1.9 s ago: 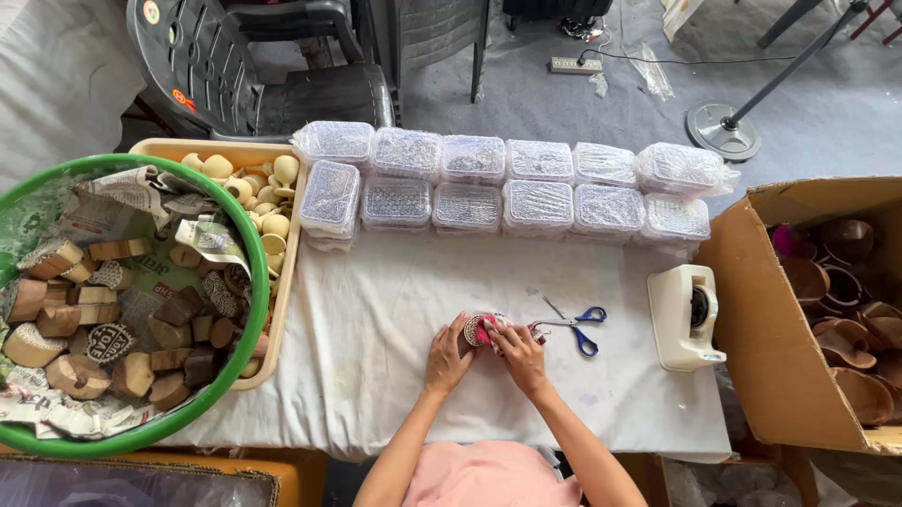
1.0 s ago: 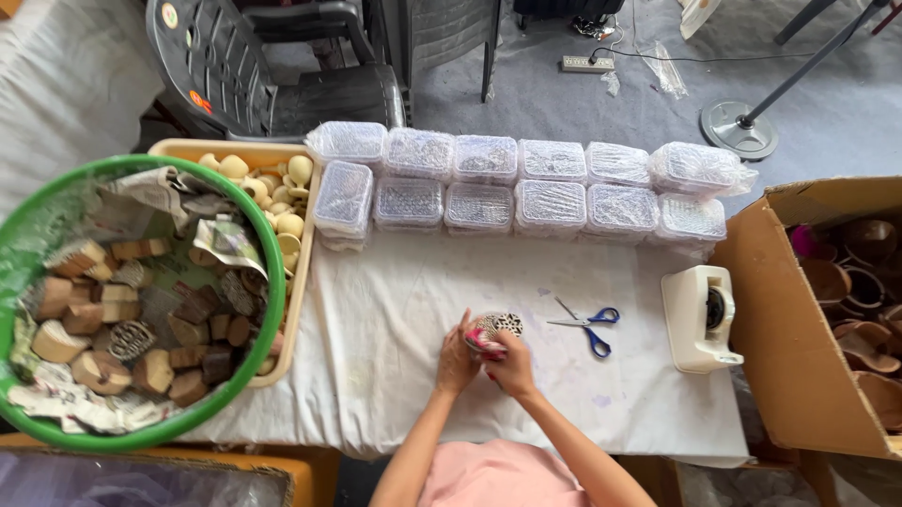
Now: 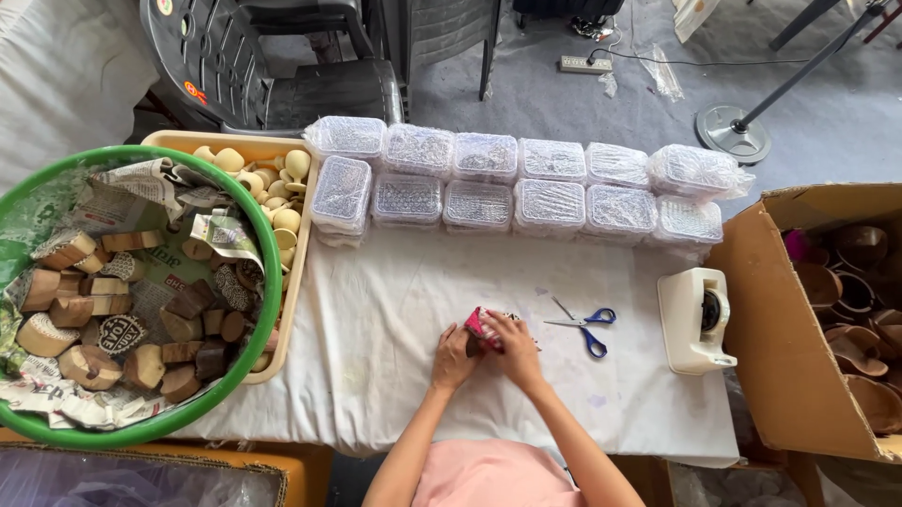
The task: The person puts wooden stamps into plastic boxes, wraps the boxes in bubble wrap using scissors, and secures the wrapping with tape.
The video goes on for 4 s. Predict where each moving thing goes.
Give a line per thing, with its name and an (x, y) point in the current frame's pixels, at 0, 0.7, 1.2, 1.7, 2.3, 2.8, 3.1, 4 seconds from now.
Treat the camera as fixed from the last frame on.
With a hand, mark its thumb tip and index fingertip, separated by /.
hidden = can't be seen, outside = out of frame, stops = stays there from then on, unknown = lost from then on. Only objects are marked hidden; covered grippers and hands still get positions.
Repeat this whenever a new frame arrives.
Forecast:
pink patterned cloth: (483, 328) (498, 324) (498, 349) (505, 327) (605, 313) (490, 349) (510, 321) (548, 326)
wooden stamp with fine dotted pattern: (472, 341) (484, 331) stops
right hand: (489, 341)/(490, 313) (514, 340)/(506, 308) (507, 358)/(506, 345) (514, 345)/(506, 321) (601, 309)/(614, 294) (495, 368)/(482, 344) (524, 340)/(517, 310) (539, 325)/(552, 315)

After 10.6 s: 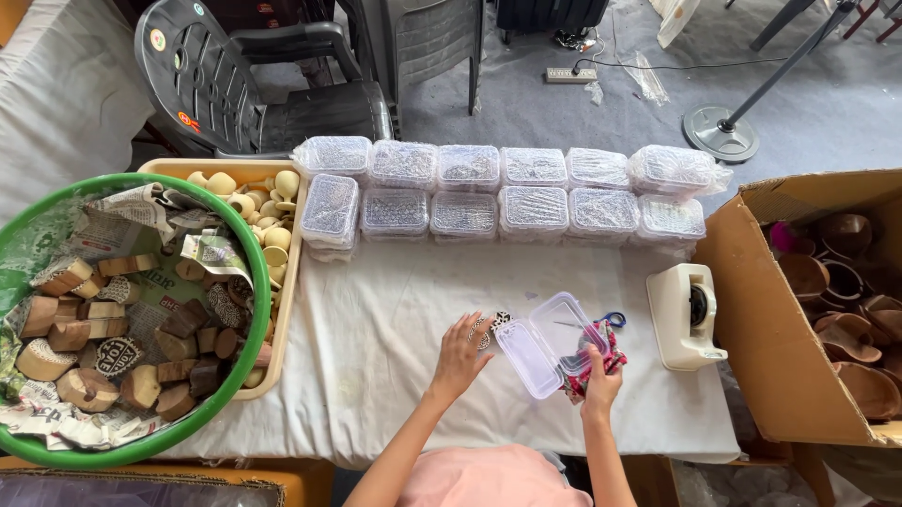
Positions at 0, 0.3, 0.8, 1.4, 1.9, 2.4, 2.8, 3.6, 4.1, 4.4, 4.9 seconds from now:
pink patterned cloth: (593, 361) (588, 367) (556, 362) (551, 366) (508, 340) (524, 320) (497, 346) (499, 335) (502, 339) (513, 335) (505, 330)
wooden stamp with fine dotted pattern: (482, 338) (465, 334) (438, 328) (408, 322) stops
wooden stamp with snowflake pattern: (500, 321) (501, 322) (418, 297) stops
clear plastic box with hinged lid: (550, 345) (542, 349) (545, 325) (493, 325) (500, 327) (510, 306) (499, 326) (498, 321) stops
left hand: (492, 355)/(493, 321) (483, 344)/(499, 331) (434, 321)/(432, 297) (466, 332)/(464, 316) (501, 363)/(457, 328) (479, 357)/(464, 324) (485, 359)/(471, 351) (481, 357)/(465, 322) stops
right hand: (593, 346)/(599, 343) (589, 351)/(592, 348) (576, 339)/(567, 334) (555, 353)/(568, 350) (513, 353)/(511, 332) (517, 324)/(528, 312) (514, 355)/(498, 345) (483, 341)/(471, 332) (504, 346)/(505, 351) (484, 348)/(469, 338) (495, 337)/(495, 333)

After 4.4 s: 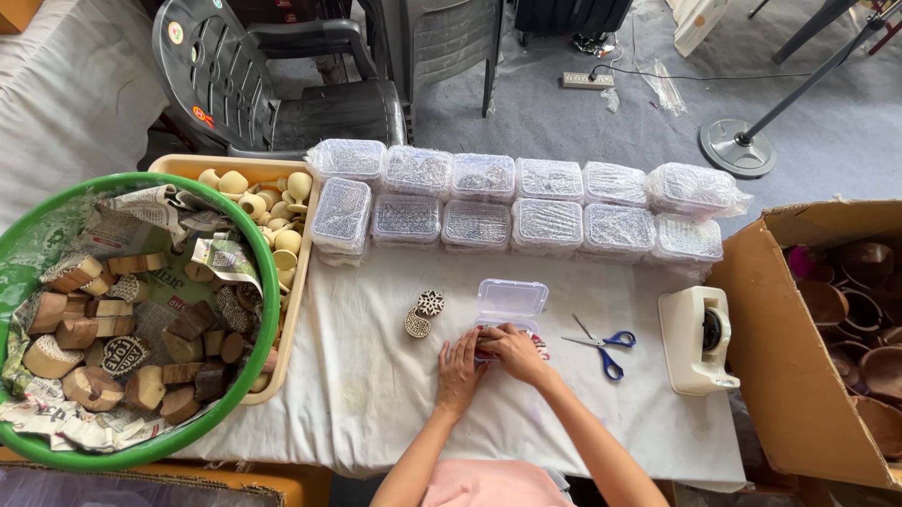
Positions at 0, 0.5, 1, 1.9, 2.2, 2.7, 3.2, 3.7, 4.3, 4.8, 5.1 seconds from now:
pink patterned cloth: (524, 344) (515, 338) (534, 353) (517, 340) (519, 344) (522, 341) (542, 334) (516, 333) (519, 335) (509, 342) (516, 340)
right hand: (494, 355)/(479, 344) (504, 344)/(505, 340) (489, 344)/(498, 348) (511, 341)/(514, 331) (490, 346)/(484, 327) (489, 349)/(483, 354) (512, 355)/(511, 357) (497, 349)/(478, 327) (520, 336)/(520, 333) (509, 348)/(501, 344) (491, 340)/(483, 335)

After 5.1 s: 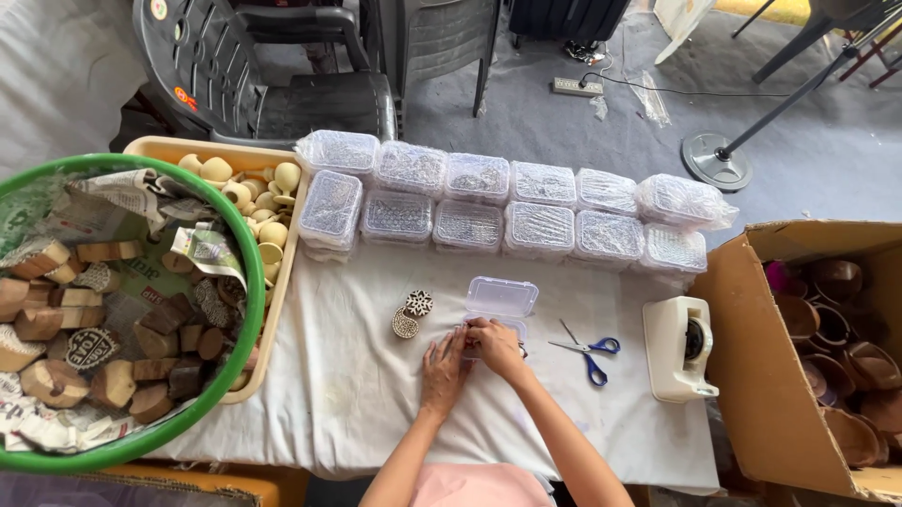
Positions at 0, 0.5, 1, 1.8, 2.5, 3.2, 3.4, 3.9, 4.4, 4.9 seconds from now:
pink patterned cloth: (499, 342) (513, 365) (510, 386) (512, 385) (514, 388) (514, 386) (513, 385) (514, 384) (518, 388) (524, 399)
wooden stamp with fine dotted pattern: (404, 325) (404, 325) (404, 325) (469, 339) stops
wooden stamp with snowflake pattern: (419, 303) (419, 303) (419, 303) (419, 303) (419, 303) (419, 303) (420, 301) (457, 321) (508, 337) (502, 333)
left hand: (472, 362)/(461, 328) (474, 362)/(460, 327) (474, 366)/(460, 329) (483, 354)/(459, 316) (488, 355)/(483, 332) (464, 338)/(473, 324) (441, 319)/(438, 294) (471, 331)/(442, 306) (508, 352)/(502, 328) (480, 358)/(473, 332)
right hand: (474, 342)/(466, 337) (513, 360)/(512, 365) (512, 391)/(508, 359) (512, 386)/(508, 358) (513, 383)/(506, 354) (514, 382)/(506, 354) (513, 382)/(506, 354) (514, 383)/(507, 354) (516, 382)/(512, 353) (523, 385)/(528, 338)

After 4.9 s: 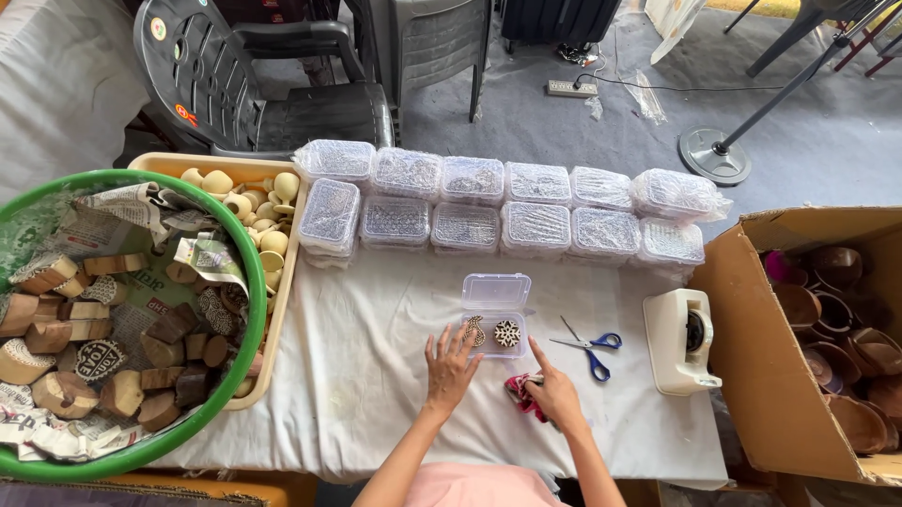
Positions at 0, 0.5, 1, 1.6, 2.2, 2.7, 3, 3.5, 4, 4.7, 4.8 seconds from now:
pink patterned cloth: (526, 394) (523, 395) (523, 393) (522, 393) (553, 406) (620, 325) stops
left hand: (484, 356)/(476, 331) (484, 360)/(479, 334) (471, 351)/(454, 320) (499, 309)/(491, 311) (484, 358)/(489, 344) (483, 360)/(492, 345) (474, 358)/(491, 343) stops
right hand: (527, 383)/(531, 336) (524, 380)/(518, 332) (524, 384)/(545, 338) (525, 384)/(542, 352) (556, 383)/(548, 372) (578, 345)/(593, 318) (504, 366)/(504, 334) stops

